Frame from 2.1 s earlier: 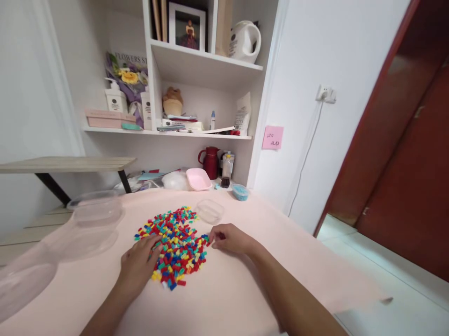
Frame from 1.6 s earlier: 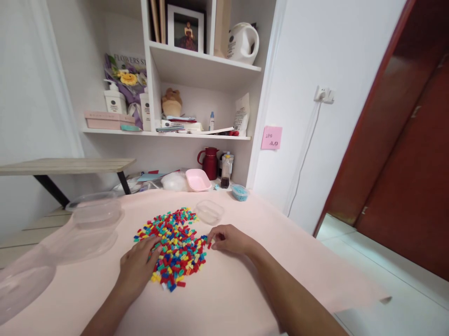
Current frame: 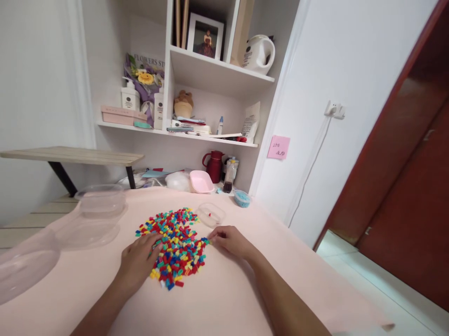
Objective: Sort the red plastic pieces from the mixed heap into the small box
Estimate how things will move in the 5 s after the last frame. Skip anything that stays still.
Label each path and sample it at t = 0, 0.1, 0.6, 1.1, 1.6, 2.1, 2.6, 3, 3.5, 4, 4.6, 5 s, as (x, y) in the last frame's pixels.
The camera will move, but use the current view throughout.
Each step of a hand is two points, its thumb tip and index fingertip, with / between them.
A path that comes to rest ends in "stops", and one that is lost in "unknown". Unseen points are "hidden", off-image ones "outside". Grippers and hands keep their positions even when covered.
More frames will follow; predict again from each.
heap of mixed-colour plastic pieces: (175, 245) (175, 245) (173, 247) (175, 243) (174, 237) stops
small red plastic piece: hidden hidden hidden hidden hidden hidden (206, 267) (206, 267) (203, 251) hidden hidden hidden
left hand: (157, 244)/(162, 239) (157, 244)/(163, 239) (164, 244)/(169, 229) (169, 254)/(173, 240) (178, 273)/(185, 246) (169, 252)/(175, 239) stops
right hand: (213, 240)/(210, 241) (211, 242)/(206, 240) (196, 265)/(187, 261) (201, 263)/(195, 263) (204, 246)/(197, 244) (206, 266)/(200, 258) (210, 241)/(210, 242) (210, 263)/(212, 260) (204, 253)/(206, 251) (235, 207)/(230, 206) (213, 243)/(208, 241) (204, 264)/(201, 261)

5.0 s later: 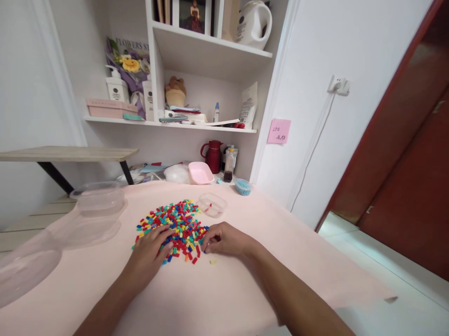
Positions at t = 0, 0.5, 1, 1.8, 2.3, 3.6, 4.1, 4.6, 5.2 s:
small red plastic piece: (198, 251) (198, 251) (198, 251) (203, 248) (209, 195) hidden hidden hidden hidden
left hand: (170, 242)/(176, 234) (170, 242)/(176, 233) (170, 243)/(176, 235) (170, 243)/(176, 235) (170, 243)/(176, 235) (127, 228)/(135, 213) unknown
right hand: (206, 253)/(203, 250) (211, 249)/(205, 239) (204, 247)/(198, 251) (206, 251)/(200, 249) (219, 202)/(218, 190) (213, 226)/(205, 229) (214, 224)/(207, 226) (213, 227)/(207, 226) (197, 261)/(196, 260)

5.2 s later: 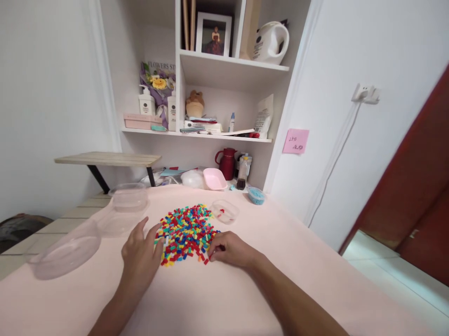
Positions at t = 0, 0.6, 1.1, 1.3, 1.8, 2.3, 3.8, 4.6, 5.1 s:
small red plastic piece: (210, 256) (233, 204) hidden hidden hidden hidden hidden hidden hidden
small red plastic piece: hidden hidden hidden hidden hidden hidden (202, 257) (201, 255) (229, 203)
left hand: (157, 237)/(160, 229) (158, 244)/(164, 241) stops
right hand: (210, 262)/(209, 261) (235, 204)/(229, 201) (210, 240)/(202, 241) (212, 250)/(198, 247) (214, 253)/(207, 249) (208, 264)/(207, 263) (224, 231)/(218, 232) (204, 262)/(200, 258) (231, 203)/(228, 196)

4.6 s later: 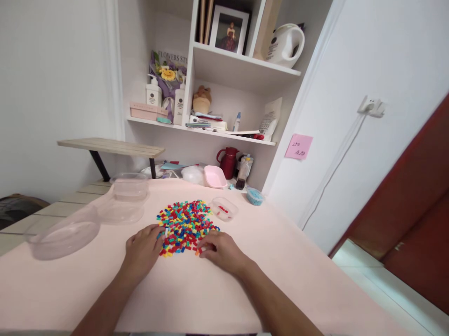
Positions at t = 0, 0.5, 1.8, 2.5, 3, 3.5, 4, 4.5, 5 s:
small red plastic piece: (199, 249) (230, 201) hidden hidden hidden hidden hidden hidden hidden
right hand: (202, 256)/(199, 251) (232, 201)/(230, 194) (221, 236)/(217, 233) (222, 232)/(219, 234) (240, 208)/(238, 207) (236, 213)/(231, 212) (212, 238)/(217, 249) (210, 238)/(202, 227) (181, 282)/(167, 260)

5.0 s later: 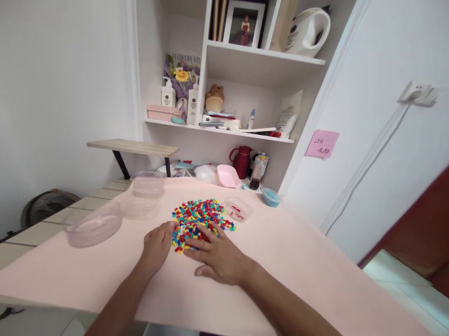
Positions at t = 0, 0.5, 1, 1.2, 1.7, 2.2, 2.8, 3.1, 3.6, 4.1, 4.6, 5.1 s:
left hand: (172, 225)/(180, 228) (174, 232)/(181, 229) (174, 230)/(181, 229) (173, 231)/(181, 229) (174, 233)/(181, 229) (161, 225)/(169, 227) (190, 245)/(197, 246) (175, 228)/(182, 223) (161, 231)/(168, 226) (164, 232)/(171, 230) stops
right hand: (196, 277)/(182, 255) (228, 225)/(221, 227) (231, 227)/(228, 236) (240, 217)/(233, 218) (234, 231)/(226, 227) (224, 237)/(230, 253) (219, 243)/(222, 253) (223, 238)/(213, 226) (216, 248)/(209, 249) (222, 248)/(214, 240) (222, 248)/(215, 244) (223, 247)/(217, 250)

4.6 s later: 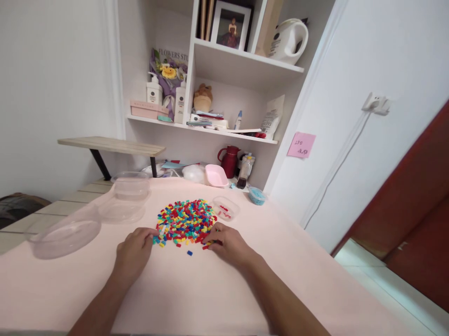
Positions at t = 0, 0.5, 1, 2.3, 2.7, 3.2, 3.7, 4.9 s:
small red plastic piece: (206, 247) (206, 247) (226, 208) hidden hidden hidden hidden hidden
right hand: (209, 248)/(203, 245) (210, 247)/(204, 250) (231, 208)/(228, 208) (220, 242)/(212, 242) (219, 240)/(214, 236) (214, 246)/(211, 241) (215, 241)/(213, 241) (213, 236)/(209, 233)

